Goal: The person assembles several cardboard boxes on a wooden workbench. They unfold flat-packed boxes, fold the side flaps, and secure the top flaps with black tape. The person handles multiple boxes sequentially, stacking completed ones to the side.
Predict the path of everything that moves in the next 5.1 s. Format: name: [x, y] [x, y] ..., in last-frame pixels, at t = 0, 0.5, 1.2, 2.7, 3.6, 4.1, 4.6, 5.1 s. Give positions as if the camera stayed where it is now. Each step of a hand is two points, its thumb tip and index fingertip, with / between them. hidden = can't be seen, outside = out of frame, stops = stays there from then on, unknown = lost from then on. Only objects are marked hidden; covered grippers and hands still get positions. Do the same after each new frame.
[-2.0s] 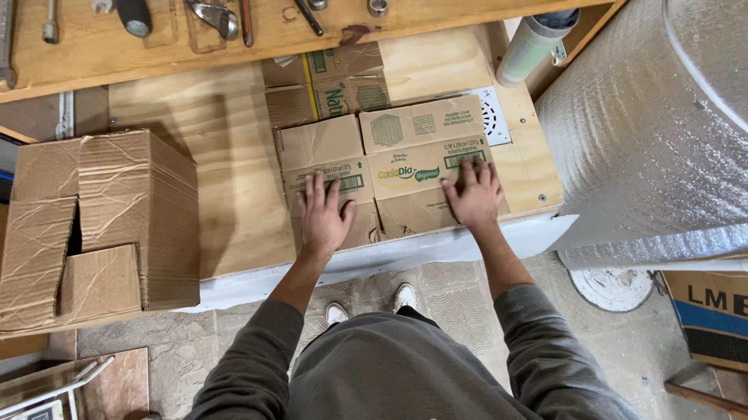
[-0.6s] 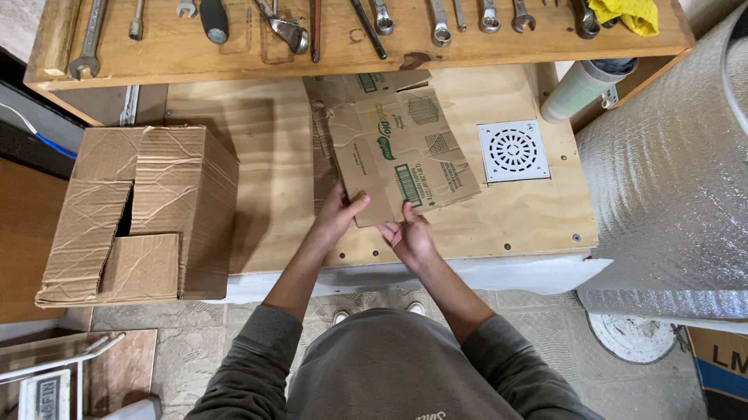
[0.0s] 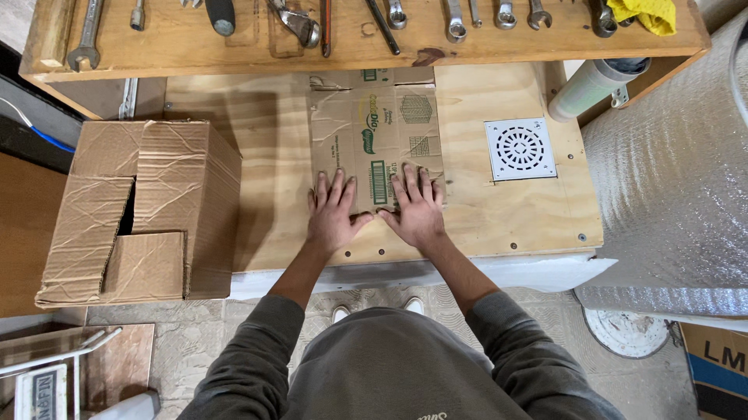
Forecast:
flattened cardboard box with green print: [376, 149] [372, 143] [387, 97] stops
creased brown cardboard box with black print: [141, 211] [141, 211] [141, 211] [158, 213] [243, 200] [387, 168] stops
left hand: [371, 213]/[352, 177] [370, 215]/[357, 180] [369, 218]/[361, 183] [148, 218]/[89, 197] [257, 249]/[246, 195] [389, 217]/[412, 197] [361, 228]/[400, 181] [362, 249]/[392, 192]
right hand: [381, 212]/[392, 182] [376, 214]/[392, 178] [376, 213]/[393, 182] [222, 270]/[189, 242] [267, 267]/[268, 247] [373, 223]/[370, 221] [383, 233]/[380, 232] [389, 264]/[393, 263]

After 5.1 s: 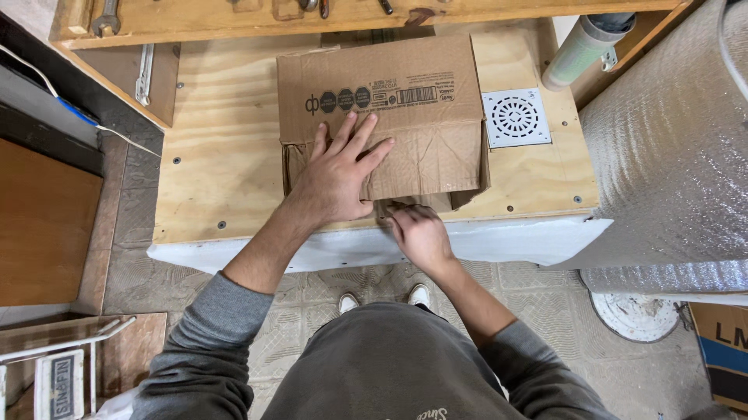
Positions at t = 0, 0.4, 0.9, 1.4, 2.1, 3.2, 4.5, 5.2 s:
creased brown cardboard box with black print: [383, 123] [385, 124] [382, 130] [397, 146] [386, 130] [392, 139] [344, 175] [354, 189]
left hand: [363, 201]/[389, 144] [374, 152]/[350, 104] [321, 129]/[280, 102] [305, 145]/[271, 125] [306, 206]/[264, 155] [371, 192]/[402, 126] [325, 258]/[341, 198] [294, 231]/[277, 215]
right hand: [389, 221]/[393, 221] [460, 121]/[477, 93] [465, 122]/[485, 94] [552, 137]/[523, 115] [478, 191]/[498, 157] [401, 197]/[396, 191] [395, 200]/[406, 156] [375, 209]/[387, 179]

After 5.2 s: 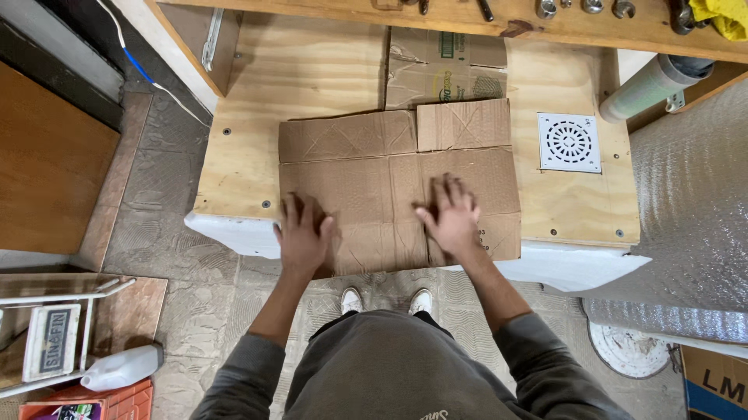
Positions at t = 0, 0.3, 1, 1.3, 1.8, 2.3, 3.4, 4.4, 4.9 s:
creased brown cardboard box with black print: [400, 189] [397, 191] [435, 176] [456, 145] [453, 125] [454, 121] [455, 115] stops
left hand: [334, 223]/[319, 203] [304, 221]/[277, 205] [285, 126]/[306, 133] [328, 124]/[345, 129] [366, 174]/[365, 159] [432, 190]/[427, 156] [440, 185]/[437, 152] [435, 189]/[431, 156] [428, 188]/[426, 158]
right hand: [418, 213]/[433, 184] [488, 186]/[519, 174] [557, 233]/[558, 226] [506, 217]/[513, 217] [449, 203]/[441, 213] [446, 185]/[462, 159] stops

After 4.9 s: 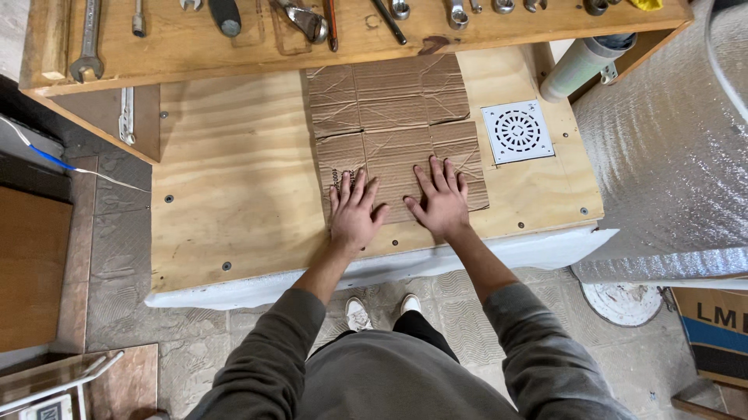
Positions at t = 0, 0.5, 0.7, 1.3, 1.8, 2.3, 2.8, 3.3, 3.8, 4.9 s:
creased brown cardboard box with black print: [395, 131] [395, 131] [395, 131] [395, 131] [391, 133] [380, 169] [391, 181] [388, 180] [385, 179] [406, 165]
left hand: [389, 207]/[379, 178] [311, 234]/[284, 212] [304, 234]/[288, 214] [301, 235]/[289, 215] [342, 239]/[330, 231] [329, 237]/[314, 236] [335, 247]/[311, 213] [338, 244]/[331, 239] [345, 221]/[339, 191] [339, 188]/[335, 177]
right hand: [403, 201]/[413, 168] [493, 203]/[506, 186] [493, 203]/[506, 185] [492, 203]/[504, 185] [467, 201]/[467, 201] [407, 279]/[410, 280] [451, 256]/[453, 207] [450, 222]/[452, 208] [431, 199]/[430, 166] [384, 232]/[392, 202]

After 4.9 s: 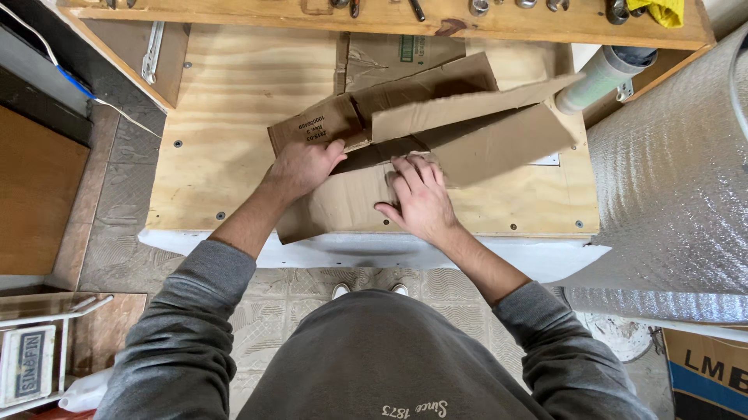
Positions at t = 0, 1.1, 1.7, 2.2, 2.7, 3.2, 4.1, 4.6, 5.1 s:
creased brown cardboard box with black print: [409, 146] [412, 175] [413, 171] [414, 161] [414, 162] [414, 161] [417, 161] [430, 167] [429, 170]
left hand: [342, 160]/[340, 150] [336, 146]/[326, 153] [328, 143]/[313, 145] [325, 143]/[318, 145] [321, 142]/[317, 142] [273, 144]/[256, 118] [375, 142]/[328, 82] [368, 142]/[354, 134] [358, 153]/[362, 120]
right hand: [376, 206]/[389, 178] [423, 244]/[439, 237] [502, 211]/[506, 189] [486, 219]/[488, 209] [452, 209]/[496, 196] [454, 209]/[498, 194] [456, 208]/[500, 192] [465, 209]/[533, 194] [516, 206]/[585, 205]

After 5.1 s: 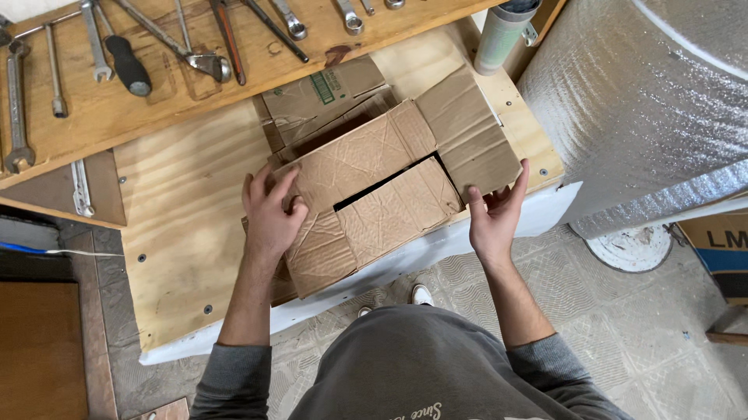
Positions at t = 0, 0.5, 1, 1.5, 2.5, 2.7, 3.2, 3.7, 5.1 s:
creased brown cardboard box with black print: [374, 190] [378, 191] [382, 194] [377, 199] [383, 214] [381, 221] [368, 218] [353, 212] [360, 216]
left hand: [304, 200]/[294, 170] [393, 155]/[411, 117] [416, 149]/[414, 112] [450, 163]/[445, 166] [426, 149]/[444, 163] [409, 170]/[419, 177] [366, 174]/[374, 168] [241, 260]/[326, 245] [390, 267]/[339, 238]
right hand: [469, 188]/[529, 164] [468, 191]/[470, 173] [461, 201]/[462, 182] [421, 226]/[428, 221] [393, 238]/[417, 230] [391, 234]/[423, 217] [376, 228]/[400, 206] [366, 224]/[387, 204] [359, 218]/[337, 197]

